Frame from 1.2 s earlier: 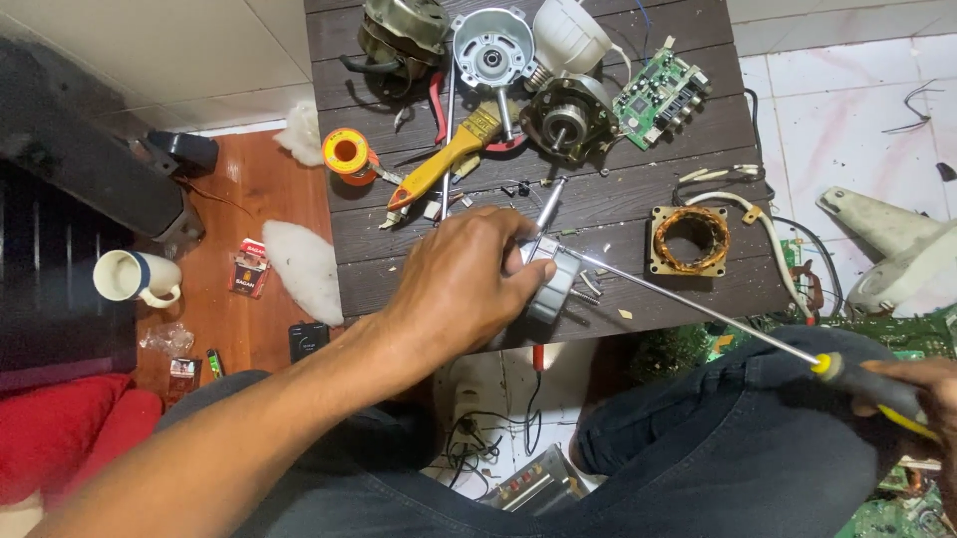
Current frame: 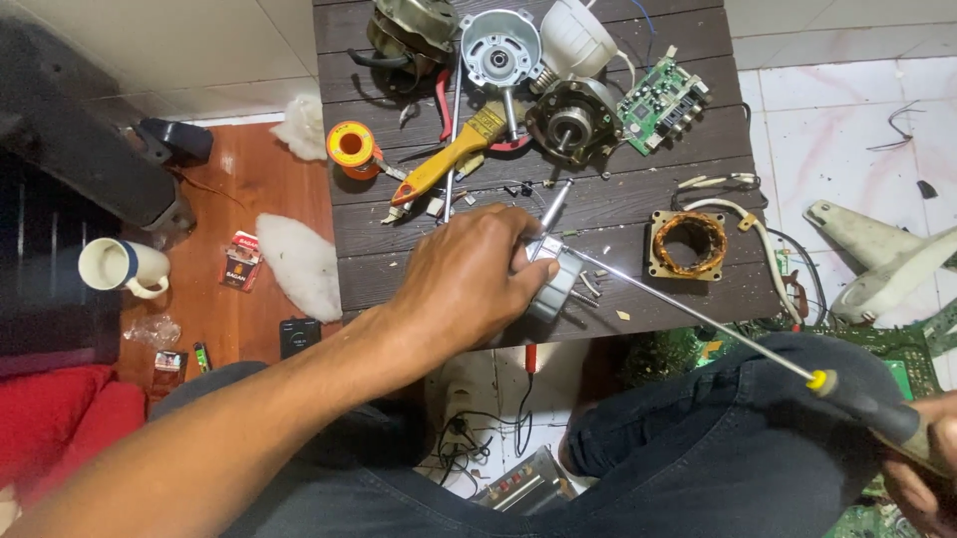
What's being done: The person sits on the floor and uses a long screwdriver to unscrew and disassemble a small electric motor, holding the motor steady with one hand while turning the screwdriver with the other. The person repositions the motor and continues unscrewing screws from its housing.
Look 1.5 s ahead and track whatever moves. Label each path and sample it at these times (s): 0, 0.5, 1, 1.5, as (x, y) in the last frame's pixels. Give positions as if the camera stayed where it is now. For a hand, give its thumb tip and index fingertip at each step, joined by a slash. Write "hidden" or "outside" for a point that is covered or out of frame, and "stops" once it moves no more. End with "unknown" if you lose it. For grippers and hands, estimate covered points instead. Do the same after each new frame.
right hand: (927, 420)/(898, 451) (912, 366)/(887, 342) (945, 417)/(928, 356) (950, 426)/(912, 395)

